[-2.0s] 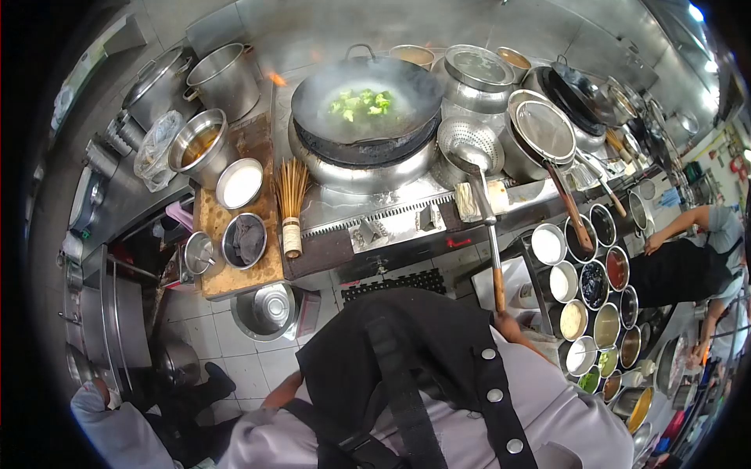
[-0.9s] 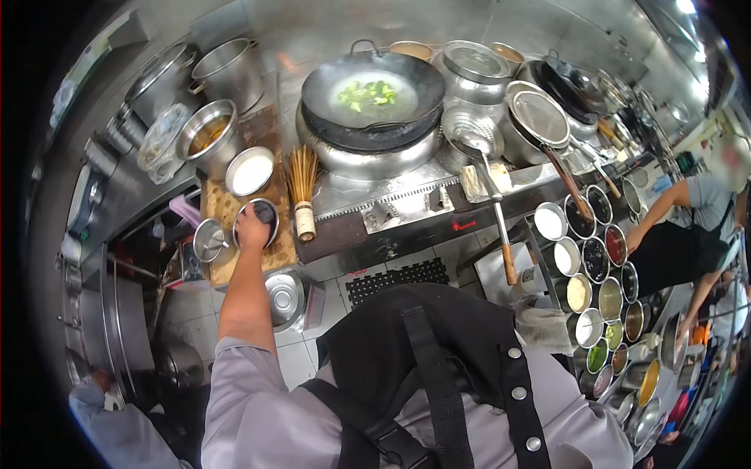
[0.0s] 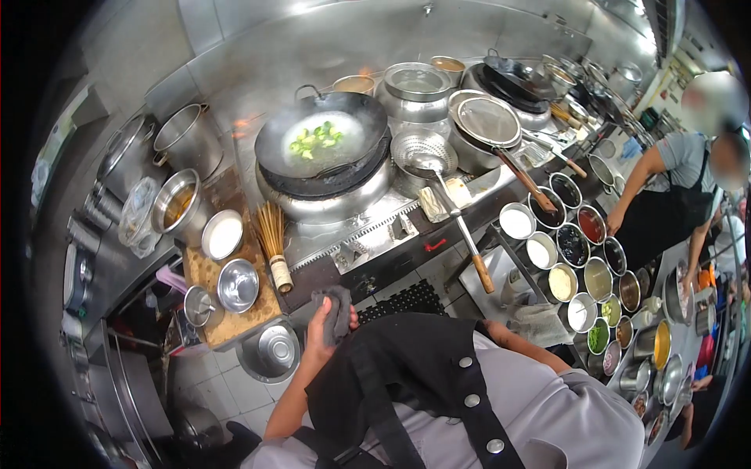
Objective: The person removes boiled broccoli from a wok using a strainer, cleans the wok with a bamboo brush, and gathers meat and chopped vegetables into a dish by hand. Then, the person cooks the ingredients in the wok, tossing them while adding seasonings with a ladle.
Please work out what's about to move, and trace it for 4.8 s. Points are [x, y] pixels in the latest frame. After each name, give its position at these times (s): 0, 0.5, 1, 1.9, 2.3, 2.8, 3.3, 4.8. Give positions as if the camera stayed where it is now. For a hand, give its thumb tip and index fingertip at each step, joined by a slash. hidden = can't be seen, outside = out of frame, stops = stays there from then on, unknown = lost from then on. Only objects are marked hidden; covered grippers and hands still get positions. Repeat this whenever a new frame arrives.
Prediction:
dark gray cloth: [334, 311] [343, 310] [394, 304] [350, 314] [308, 312] [301, 304] [310, 307] [312, 284]
steel ladle with wooden handle: [454, 213] [454, 213] [454, 213] [456, 200] [455, 173] [393, 161] [378, 138] [380, 159]
left hand: [325, 297]/[350, 300] [316, 292]/[359, 291] [403, 299]/[413, 292] [339, 296]/[370, 304] [292, 293]/[317, 297] [283, 287]/[306, 289] [288, 289]/[307, 284] [295, 265]/[317, 264]
right hand: [479, 334]/[478, 323] [489, 361]/[487, 354] [506, 327]/[502, 318] [475, 248]/[474, 238] [476, 222]/[478, 209] [434, 214]/[431, 194] [410, 176]/[407, 159] [422, 152]/[412, 157]

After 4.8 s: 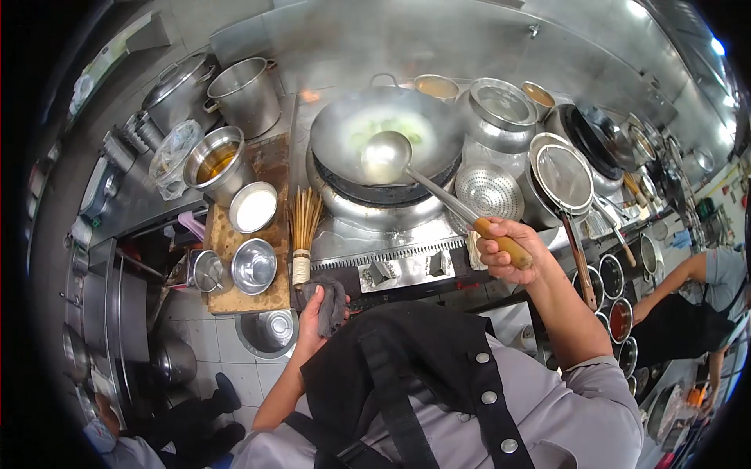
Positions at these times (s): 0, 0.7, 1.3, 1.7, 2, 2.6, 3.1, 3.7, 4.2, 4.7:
dark gray cloth: [329, 304] [326, 305] [341, 300] [335, 299] [331, 304] [333, 305] [331, 309] [321, 313] [334, 330] [361, 363]
steel ladle with wooden handle: [444, 196] [422, 156] [436, 165] [425, 176] [433, 161] [438, 144] [442, 159] [485, 188] [501, 266] [501, 280]
left hand: [316, 283]/[339, 288] [313, 283]/[339, 293] [332, 278]/[351, 286] [326, 280]/[346, 286] [323, 284]/[343, 291] [325, 284]/[344, 290] [319, 288]/[339, 293] [307, 294]/[328, 298] [330, 310]/[349, 316] [350, 336]/[379, 353]
right hand: [494, 223]/[481, 223] [434, 198]/[436, 186] [453, 201]/[451, 190] [453, 221]/[447, 203] [449, 213]/[451, 189] [453, 201]/[457, 174] [468, 216]/[466, 189] [500, 267]/[506, 232] [500, 332]/[513, 313] [484, 418]/[490, 412]

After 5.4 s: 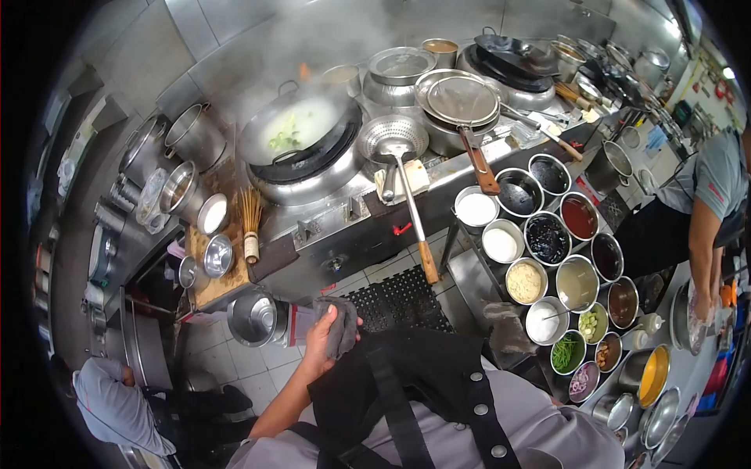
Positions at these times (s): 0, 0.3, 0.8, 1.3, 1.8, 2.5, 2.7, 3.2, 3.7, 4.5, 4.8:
dark gray cloth: [340, 324] [317, 310] [261, 277] [258, 249] [254, 236] [258, 229] [254, 233] [254, 263] [251, 270] [274, 243] [261, 232]
steel ladle with wooden handle: [412, 208] [410, 205] [404, 186] [413, 59] [420, 38] [332, 74] [320, 112] [311, 149] [302, 145] [321, 135] [313, 142]
left hand: [330, 303]/[349, 308] [306, 287]/[327, 293] [248, 260]/[269, 264] [247, 231]/[266, 235] [237, 224]/[255, 223] [244, 215]/[260, 218] [241, 220]/[258, 223] [243, 249]/[260, 252] [239, 256]/[258, 259] [260, 230]/[277, 233] [249, 219]/[264, 223]
right hand: [470, 352]/[472, 348] [438, 269]/[435, 269] [402, 245]/[413, 226] [381, 109]/[395, 92] [392, 53]/[397, 51] [325, 87]/[328, 84] [319, 125]/[322, 122] [304, 164]/[303, 164] [294, 153]/[292, 157] [333, 126]/[325, 135] [321, 129]/[314, 140]

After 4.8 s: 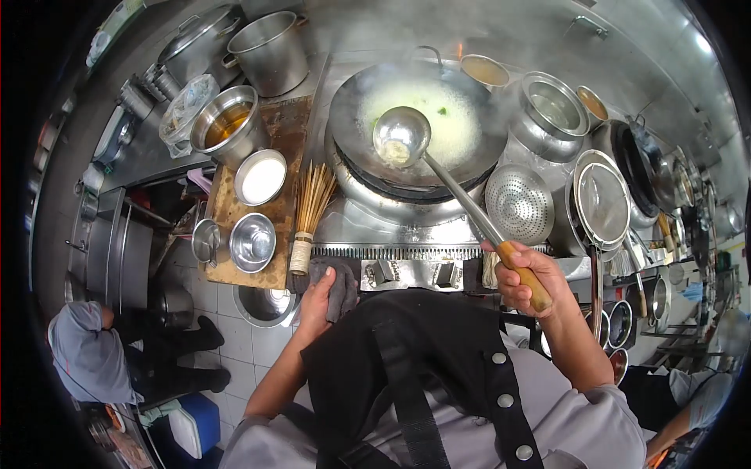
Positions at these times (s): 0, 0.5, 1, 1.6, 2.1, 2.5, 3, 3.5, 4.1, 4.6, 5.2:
dark gray cloth: [339, 290] [307, 283] [310, 280] [306, 285] [304, 290] [322, 292] [312, 293] [302, 293] [356, 316] [388, 365] [448, 410]
steel ladle with wooden handle: [464, 202] [466, 124] [444, 210] [423, 198] [481, 163] [450, 197] [427, 168] [546, 230] [520, 293] stops
left hand: [328, 265]/[345, 271] [297, 260]/[316, 268] [304, 256]/[321, 266] [296, 261]/[315, 269] [294, 267]/[312, 273] [313, 266]/[331, 274] [303, 270]/[321, 277] [296, 269]/[314, 278] [359, 295]/[372, 307] [390, 349]/[401, 354] [461, 391]/[464, 396]
right hand: [517, 249]/[493, 244] [456, 185]/[445, 167] [459, 289]/[450, 272] [452, 254]/[427, 244] [480, 235]/[479, 223] [474, 269]/[469, 253] [463, 202]/[434, 190] [523, 315]/[535, 283] [513, 361]/[519, 350] [462, 412]/[466, 407] [470, 426]/[475, 418]

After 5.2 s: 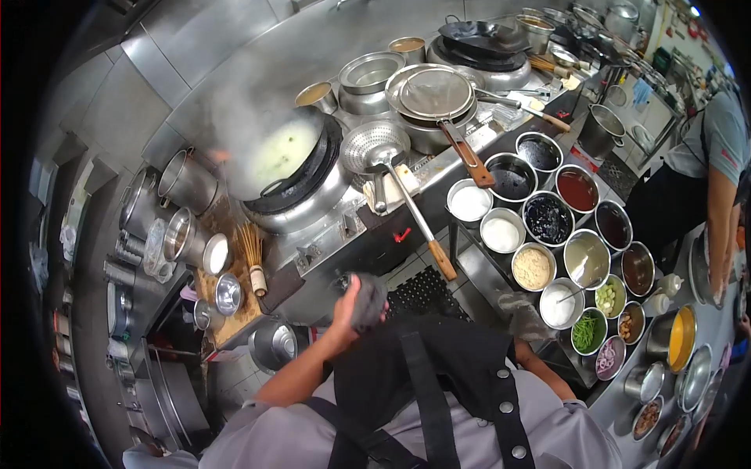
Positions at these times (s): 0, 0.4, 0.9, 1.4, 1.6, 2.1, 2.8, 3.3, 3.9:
dark gray cloth: [367, 301] [351, 257] [288, 236] [269, 192] [270, 190] [271, 200] [292, 185] [324, 194] [345, 206]
left hand: [352, 272]/[379, 286] [317, 231]/[367, 237] [262, 235]/[286, 219] [250, 189]/[266, 183] [253, 186]/[268, 180] [256, 200]/[267, 193] [275, 191]/[280, 182] [301, 189]/[315, 182] [322, 190]/[329, 182]
right hand: [502, 347]/[504, 339] [510, 360]/[511, 355] [499, 343]/[503, 342] [470, 324]/[473, 324] [470, 313]/[471, 314] [416, 199]/[423, 191] [302, 175]/[297, 165] [331, 179]/[336, 172] [370, 183]/[366, 195]

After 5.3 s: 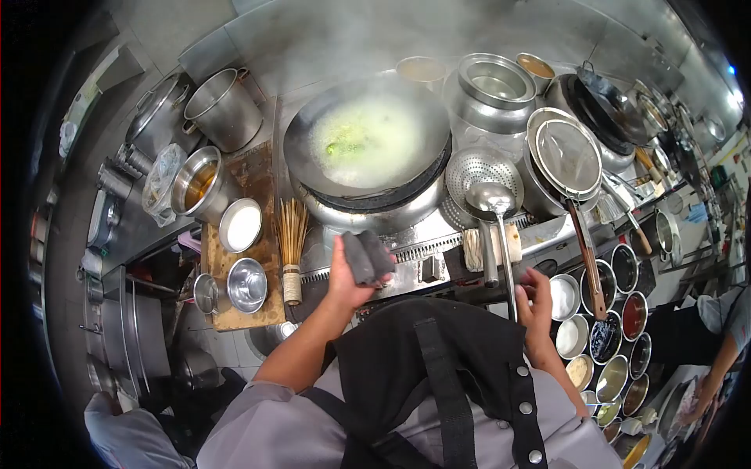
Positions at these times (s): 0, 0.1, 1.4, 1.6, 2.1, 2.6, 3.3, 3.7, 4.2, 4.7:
dark gray cloth: [366, 256] [357, 250] [311, 318] [300, 320] [317, 310] [339, 237] [360, 200] [358, 201] [350, 302] [363, 270]
steel ladle with wooden handle: [507, 260] [507, 260] [364, 213] [343, 178] [416, 162] [399, 182] [433, 224] [505, 130] [538, 99] [532, 102]
left hand: [335, 231]/[377, 234] [325, 228]/[365, 229] [300, 308]/[319, 303] [290, 311]/[310, 306] [304, 296]/[324, 295] [315, 220]/[338, 220] [356, 180]/[361, 182] [347, 180]/[359, 179] [333, 288]/[354, 285] [338, 254]/[361, 252]
right hand: [515, 289]/[524, 269] [522, 301]/[532, 285] [382, 243]/[384, 240] [362, 174]/[343, 183] [416, 197]/[417, 188] [429, 237]/[414, 218] [444, 302]/[454, 280] [500, 210]/[511, 193] [537, 107]/[539, 110] [571, 109]/[536, 108]

